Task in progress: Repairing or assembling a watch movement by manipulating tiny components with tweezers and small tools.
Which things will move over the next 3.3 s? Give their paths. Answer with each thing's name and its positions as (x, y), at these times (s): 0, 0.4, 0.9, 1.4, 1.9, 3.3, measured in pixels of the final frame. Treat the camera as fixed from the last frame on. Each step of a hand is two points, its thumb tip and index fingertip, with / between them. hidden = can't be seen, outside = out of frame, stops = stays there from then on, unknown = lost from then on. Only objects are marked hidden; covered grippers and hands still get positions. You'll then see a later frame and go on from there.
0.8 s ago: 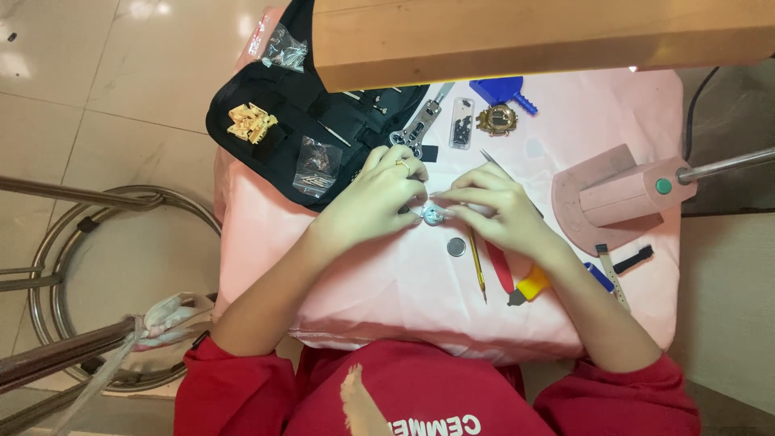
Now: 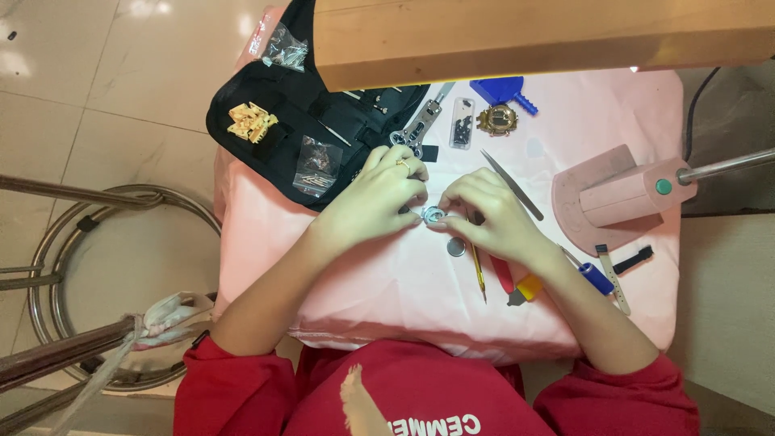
small white plastic watch movement cover: (435, 214) (449, 202) (461, 190) (463, 184) hidden (413, 178)
left hand: (419, 220)/(416, 203) (436, 223)/(430, 205) (449, 187)/(443, 193) (452, 185)/(448, 191) (424, 203)/(413, 200) (411, 183)/(416, 169)
right hand: (432, 224)/(443, 208) (456, 204)/(458, 192) (478, 175)/(471, 162) (460, 189)/(467, 173) (435, 222)/(439, 206) (428, 260)/(423, 208)

